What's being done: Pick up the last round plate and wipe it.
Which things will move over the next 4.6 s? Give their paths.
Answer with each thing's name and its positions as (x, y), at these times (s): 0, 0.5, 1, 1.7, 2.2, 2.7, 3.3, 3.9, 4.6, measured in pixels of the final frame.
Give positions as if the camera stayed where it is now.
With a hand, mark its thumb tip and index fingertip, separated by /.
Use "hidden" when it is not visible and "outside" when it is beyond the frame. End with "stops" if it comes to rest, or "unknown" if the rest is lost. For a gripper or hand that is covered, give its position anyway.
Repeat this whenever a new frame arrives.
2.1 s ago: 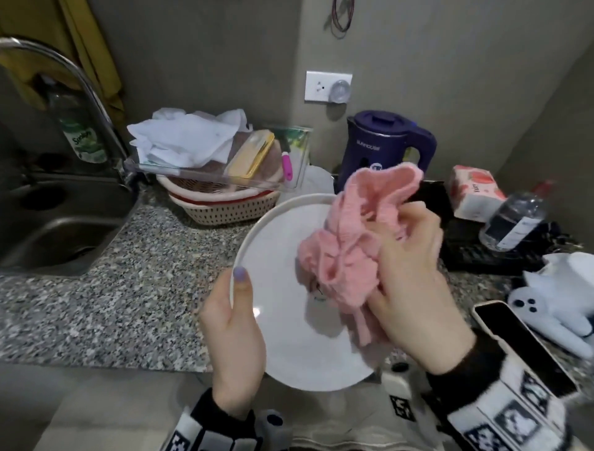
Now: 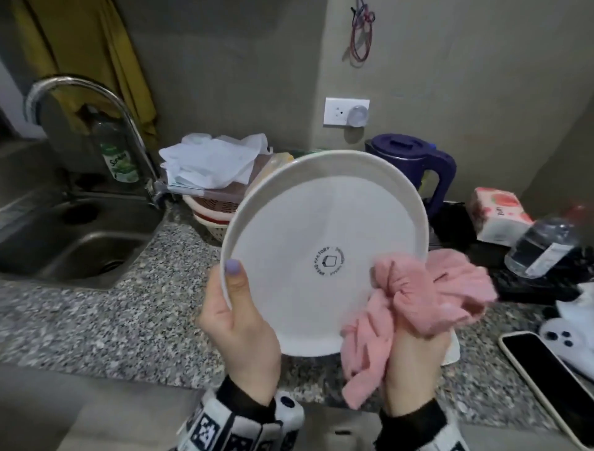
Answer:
round white plate with logo: hidden hidden (320, 243) (343, 313) (344, 352) (366, 395) (361, 391) (384, 356) (356, 269)
pink cloth: hidden hidden (386, 332) (361, 291) (347, 347) (350, 398) (361, 385) (460, 275) (429, 323)

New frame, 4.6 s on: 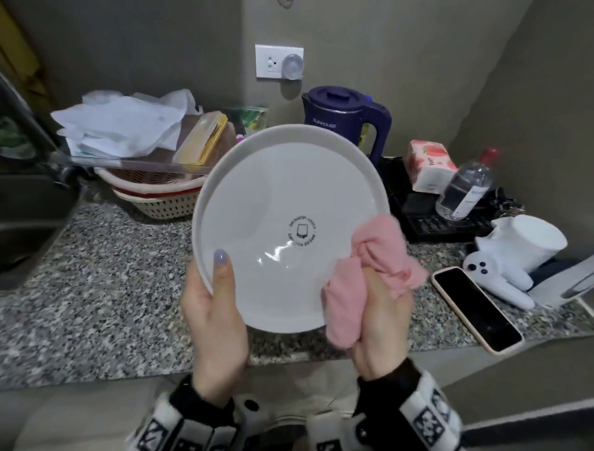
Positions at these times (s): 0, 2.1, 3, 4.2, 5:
round white plate with logo: (294, 229) (273, 227) (273, 274) (263, 276) (278, 263)
pink cloth: (369, 272) (345, 280) (248, 314) (261, 325) (361, 284)
left hand: (213, 247)/(222, 234) (170, 236)/(192, 217) (186, 257)/(219, 275) (183, 263)/(218, 279) (184, 268)/(218, 259)
right hand: (351, 266)/(354, 257) (283, 283)/(293, 276) (264, 386)/(237, 334) (309, 364)/(253, 313) (338, 279)/(334, 267)

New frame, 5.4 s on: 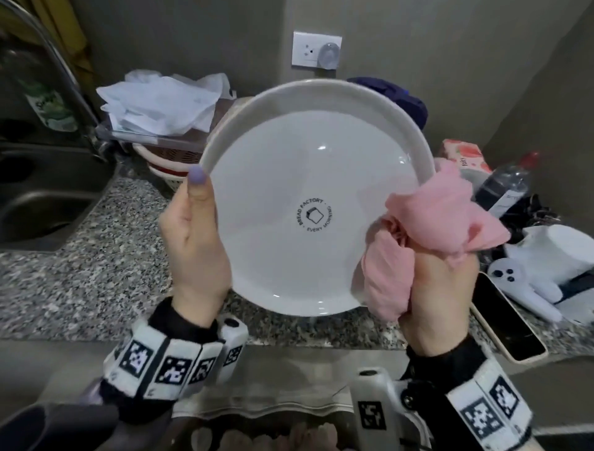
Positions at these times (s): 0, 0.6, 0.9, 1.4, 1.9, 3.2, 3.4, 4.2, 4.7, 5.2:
round white plate with logo: (316, 202) (318, 209) (317, 191) (274, 196) (278, 250) (329, 264) (316, 254) (313, 217) (314, 251) (306, 236)
pink cloth: (427, 232) (417, 241) (381, 264) (390, 281) (422, 256) (414, 192) (409, 224) (386, 214) (332, 197) (343, 220)
left hand: (187, 172)/(233, 183) (186, 186)/(231, 172) (194, 210)/(225, 183) (152, 197)/(192, 186) (182, 223)/(216, 249) (245, 231)/(261, 258) (233, 222)/(257, 240) (235, 207)/(257, 193) (238, 232)/(260, 230) (232, 220)/(253, 214)
right hand: (397, 235)/(402, 229) (388, 245)/(396, 235) (356, 261)/(366, 239) (369, 305)/(368, 308) (417, 239)/(403, 227) (389, 224)/(405, 168) (382, 243)/(400, 207) (366, 242)/(383, 232) (344, 236)/(345, 189) (335, 263)/(350, 208)

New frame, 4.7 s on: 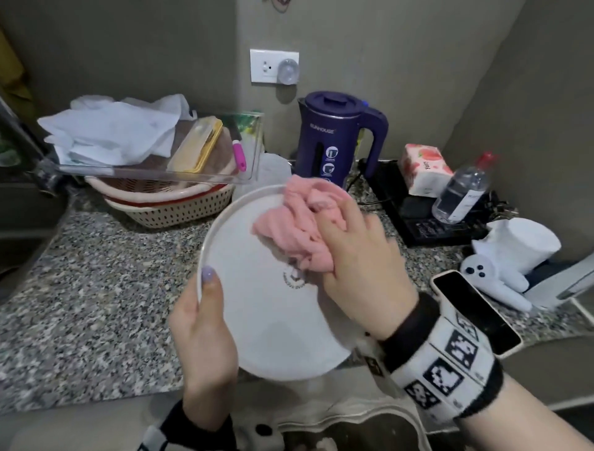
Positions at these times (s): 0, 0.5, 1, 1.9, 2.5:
round white plate with logo: (290, 281) (280, 267) (264, 267) (334, 281) (337, 267)
pink cloth: (303, 221) (316, 243) (268, 332) (385, 342) (447, 363)
left hand: (206, 271)/(229, 267) (198, 259)/(221, 252) (184, 264)/(213, 269) (281, 262)/(298, 272) (295, 259)/(300, 266)
right hand: (319, 261)/(314, 213) (313, 288)/(322, 231) (306, 375)/(263, 318) (394, 376)/(388, 321) (437, 388)/(432, 329)

